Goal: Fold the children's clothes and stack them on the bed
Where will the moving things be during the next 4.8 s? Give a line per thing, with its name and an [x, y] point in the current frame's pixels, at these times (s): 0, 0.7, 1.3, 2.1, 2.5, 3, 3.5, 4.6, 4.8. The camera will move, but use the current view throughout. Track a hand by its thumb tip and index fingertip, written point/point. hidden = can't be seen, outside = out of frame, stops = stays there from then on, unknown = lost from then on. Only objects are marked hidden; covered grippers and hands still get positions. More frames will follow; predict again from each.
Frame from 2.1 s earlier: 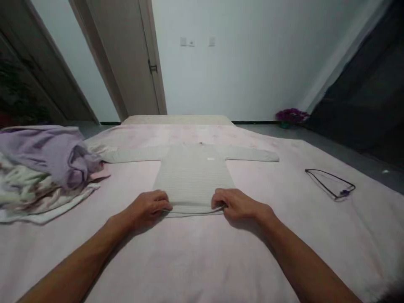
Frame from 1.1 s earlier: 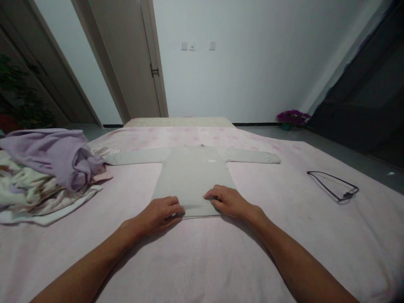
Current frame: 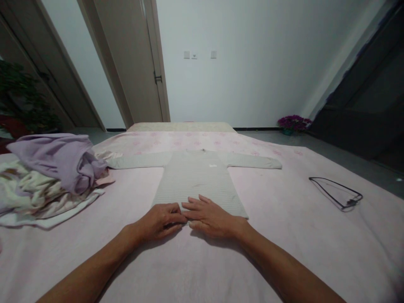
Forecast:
left hand: [181, 225]/[186, 225] [180, 227]/[186, 225] [192, 181]/[194, 175] [189, 184]/[186, 173] [189, 185]/[188, 174] unknown
right hand: [192, 223]/[181, 212] [194, 216]/[186, 201] [198, 200]/[196, 184] [208, 174]/[211, 165] [203, 163]/[205, 159] [202, 153]/[204, 149] [235, 157]/[238, 153] [197, 173]/[200, 165] unknown

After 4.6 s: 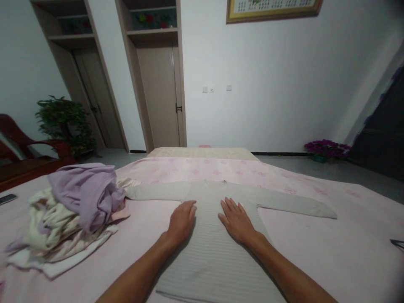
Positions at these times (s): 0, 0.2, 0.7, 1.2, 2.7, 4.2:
light grey long-sleeved child's shirt: [213, 227] [213, 227] [213, 227] hidden [213, 228] [226, 230]
left hand: [193, 208]/[195, 203] [174, 193]/[174, 186] [149, 191]/[143, 188] unknown

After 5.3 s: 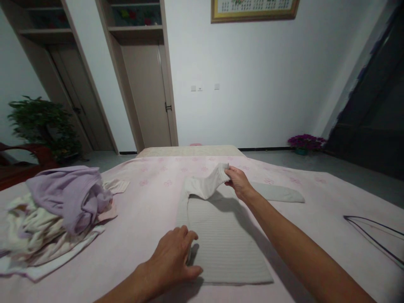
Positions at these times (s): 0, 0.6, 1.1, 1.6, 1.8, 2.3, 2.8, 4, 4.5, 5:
left hand: [195, 266]/[197, 241] [192, 231]/[194, 229] [194, 185]/[191, 195] [193, 183]/[191, 182] [193, 183]/[190, 181] [189, 184]/[187, 182] [194, 256]/[193, 239] [194, 274]/[195, 277] [184, 218]/[187, 225] unknown
right hand: [224, 171]/[222, 171] [229, 171]/[226, 171] [202, 224]/[194, 225] [196, 244]/[188, 243] [195, 245]/[187, 243] [194, 254]/[188, 249] [204, 218]/[200, 216] [200, 245]/[194, 246] [199, 253]/[192, 252] [196, 260]/[193, 257]

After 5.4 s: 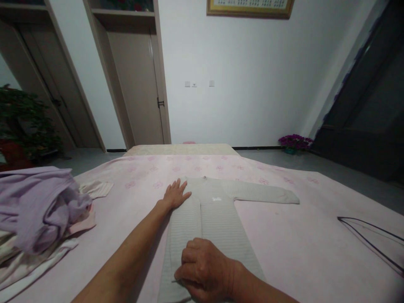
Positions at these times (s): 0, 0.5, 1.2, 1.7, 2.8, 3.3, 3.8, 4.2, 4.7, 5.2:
light grey long-sleeved child's shirt: [205, 227] [205, 227] [206, 227] [207, 229] [207, 229] [208, 226] [211, 230] [210, 230] [205, 227] [195, 230]
left hand: [190, 193]/[185, 183] [192, 192]/[190, 185] [195, 230]/[195, 213] [200, 261]/[202, 234] [198, 267]/[202, 240] [194, 263]/[201, 240] [204, 213]/[203, 204] [206, 192]/[207, 193] [185, 164]/[186, 161] [160, 157]/[164, 153]
right hand: [185, 284]/[184, 281] [181, 277]/[181, 278] [198, 230]/[195, 237] [199, 224]/[195, 229] [255, 198]/[252, 194] [297, 200]/[301, 200] [254, 178]/[257, 180] [209, 200]/[207, 196] [246, 220]/[238, 211] [226, 233]/[220, 214]

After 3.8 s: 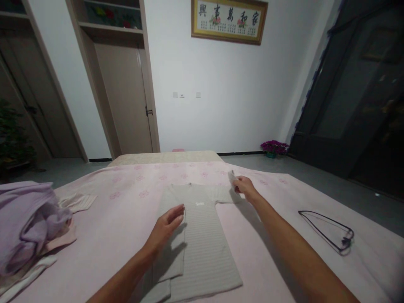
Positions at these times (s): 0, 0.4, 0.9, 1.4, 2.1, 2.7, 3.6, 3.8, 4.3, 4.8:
light grey long-sleeved child's shirt: [192, 231] [192, 232] [188, 229] [178, 234] [176, 232] [181, 225] [179, 228] stops
left hand: [184, 215]/[184, 207] [188, 197]/[189, 198] [169, 172]/[171, 169] [146, 167]/[149, 162] [178, 184]/[179, 186] [194, 253]/[200, 253] [202, 274]/[198, 271] [205, 290]/[201, 276] [201, 291]/[200, 282] [193, 286]/[196, 286]
right hand: [230, 182]/[233, 183] [191, 204]/[189, 200] [224, 219]/[218, 212] [204, 232]/[200, 216] [192, 227]/[188, 216] [196, 188]/[194, 182] [196, 187]/[194, 185] [196, 189]/[195, 186] [194, 195]/[191, 193] [198, 221]/[192, 218]

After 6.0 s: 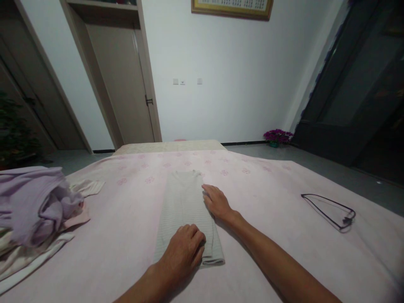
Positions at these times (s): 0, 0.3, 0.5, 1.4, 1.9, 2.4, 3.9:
left hand: [201, 247]/[203, 246] [200, 246]/[204, 245] [198, 248]/[203, 245] [198, 249]/[202, 246] [177, 223]/[182, 226] [169, 251]/[172, 247] [175, 249]/[184, 246]
right hand: [206, 196]/[202, 187] [193, 183]/[195, 175] [187, 183]/[189, 177] [186, 185]/[188, 177] [182, 219]/[180, 203] [189, 231]/[184, 216] [187, 181]/[186, 183]

